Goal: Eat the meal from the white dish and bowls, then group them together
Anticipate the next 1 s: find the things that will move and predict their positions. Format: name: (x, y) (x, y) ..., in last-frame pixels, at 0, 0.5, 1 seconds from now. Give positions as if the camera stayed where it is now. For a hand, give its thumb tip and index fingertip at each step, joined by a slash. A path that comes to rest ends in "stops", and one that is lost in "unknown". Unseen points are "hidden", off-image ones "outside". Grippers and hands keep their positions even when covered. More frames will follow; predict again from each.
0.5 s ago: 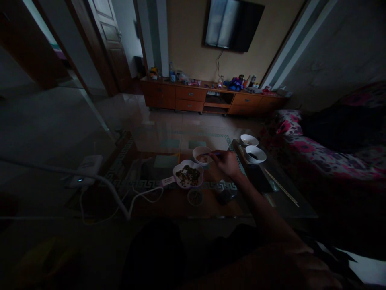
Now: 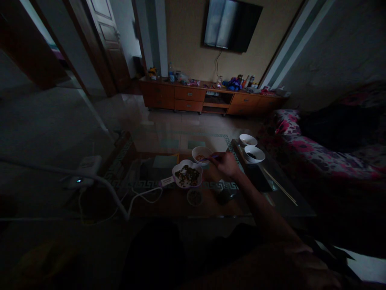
right hand: (208, 158)/(208, 158) (207, 168)/(204, 166) (205, 170)/(203, 169)

